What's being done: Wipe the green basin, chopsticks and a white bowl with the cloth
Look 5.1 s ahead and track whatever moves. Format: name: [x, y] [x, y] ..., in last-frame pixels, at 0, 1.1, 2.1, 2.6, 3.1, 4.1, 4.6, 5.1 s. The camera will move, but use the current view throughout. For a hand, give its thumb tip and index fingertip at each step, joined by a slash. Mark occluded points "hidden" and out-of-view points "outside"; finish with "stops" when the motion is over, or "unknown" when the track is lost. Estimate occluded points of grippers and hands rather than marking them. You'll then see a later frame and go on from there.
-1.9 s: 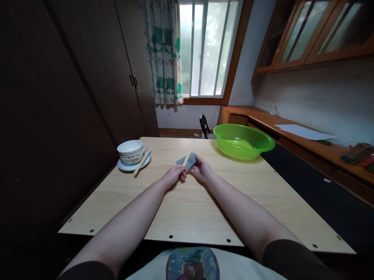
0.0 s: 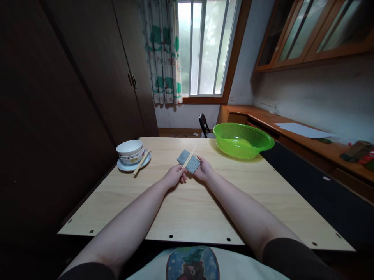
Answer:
grey cloth: [189, 162] [191, 160] [186, 162] [195, 155] [198, 154] [186, 162] [187, 160] [190, 158]
pair of wooden chopsticks: [188, 160] [189, 160] [185, 162] [189, 160] [191, 158] [193, 158] [196, 155] [194, 152]
left hand: [187, 167]/[186, 172] [183, 166]/[182, 174] [183, 165]/[181, 172] [183, 167]/[181, 174] [183, 167]/[181, 174] [180, 163]/[180, 171] stops
right hand: [196, 155]/[191, 156] [198, 154]/[192, 154] [195, 155]/[186, 155] [205, 151]/[196, 149] [206, 151]/[199, 147] [186, 164]/[185, 160] [185, 169]/[184, 162] [189, 165]/[186, 161]

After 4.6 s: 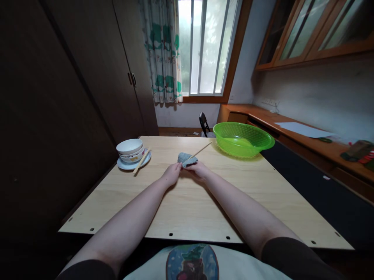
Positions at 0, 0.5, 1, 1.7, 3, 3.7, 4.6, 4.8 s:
grey cloth: [187, 159] [190, 157] [188, 158] [189, 157] [205, 149] [196, 153] [201, 154] [209, 150]
pair of wooden chopsticks: [196, 154] [195, 151] [195, 154] [194, 158] [193, 159] [188, 146] [190, 161] [192, 159]
right hand: [185, 168]/[184, 161] [189, 164]/[186, 160] [186, 161]/[187, 161] [187, 160]/[189, 160] [203, 148]/[205, 152] [199, 150]/[198, 157] [203, 150]/[204, 152] [212, 148]/[213, 150]

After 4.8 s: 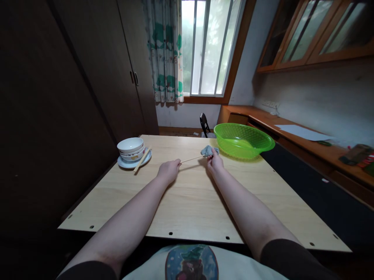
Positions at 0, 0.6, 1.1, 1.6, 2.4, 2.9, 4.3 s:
grey cloth: [209, 151] [209, 150] [189, 160] [179, 174] [201, 154] [196, 156] [199, 153]
pair of wooden chopsticks: [192, 159] [188, 145] [184, 177] [178, 187] [192, 161] stops
left hand: [180, 163]/[179, 166] [178, 156]/[179, 153] [171, 152]/[174, 154] [182, 158]/[182, 159] [187, 167]/[188, 171] [185, 166]/[186, 171] [183, 165]/[182, 171]
right hand: [212, 148]/[214, 150] [215, 148]/[210, 150] [193, 154]/[189, 162] [177, 172]/[178, 176] [201, 151]/[201, 153] [196, 153]/[197, 155] [201, 149]/[200, 153]

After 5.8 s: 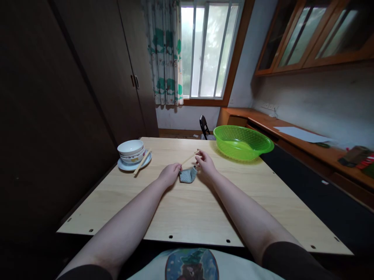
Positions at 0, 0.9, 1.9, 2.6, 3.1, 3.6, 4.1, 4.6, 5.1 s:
grey cloth: [188, 175] [188, 175] [188, 175] [188, 175] [188, 175] [188, 175] [189, 176] [188, 172] [186, 167]
pair of wooden chopsticks: [188, 159] [206, 153] [213, 153] stops
pair of wooden chopsticks: [143, 162] [143, 162] [143, 162] [143, 162] [143, 162] [145, 159] [161, 151] [184, 158] [178, 158]
left hand: [180, 165]/[182, 172] [175, 160]/[176, 159] [181, 164]/[182, 165] [181, 164]/[183, 165] [174, 162]/[174, 161] [151, 161]/[151, 159] [159, 161]/[163, 153] [182, 168]/[181, 161] [184, 165]/[183, 165]
right hand: [195, 158]/[196, 150] [219, 143]/[219, 141] [216, 160]/[214, 159] [209, 161]/[212, 162] [210, 159]/[214, 154] [206, 158]/[205, 155] [191, 176]/[191, 170] [189, 171]/[191, 168] [187, 162]/[185, 162]

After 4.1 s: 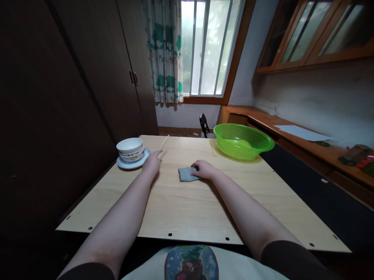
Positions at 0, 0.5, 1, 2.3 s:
grey cloth: [188, 174] [188, 170] [186, 165] [190, 161]
pair of wooden chopsticks: [161, 149] [183, 157] [177, 156] [183, 166]
left hand: [158, 159]/[162, 151] [182, 166]/[181, 159] [184, 163]/[183, 163] [188, 169]/[188, 165]
right hand: [191, 174]/[191, 168] [188, 169]/[190, 166] [187, 160]/[185, 160] [190, 158]/[190, 157]

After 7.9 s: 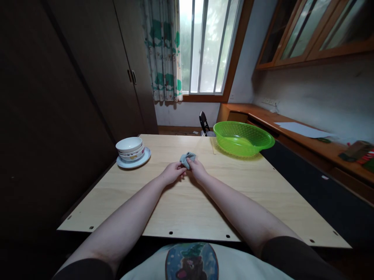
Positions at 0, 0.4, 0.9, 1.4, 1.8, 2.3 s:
grey cloth: [187, 160] [190, 158] [189, 158] [190, 158] [203, 151] [200, 152]
right hand: [187, 157]/[185, 158] [190, 155]/[188, 157] [187, 157]/[186, 158] [189, 157]/[188, 157] [201, 149]/[201, 149] [198, 150]/[197, 149]

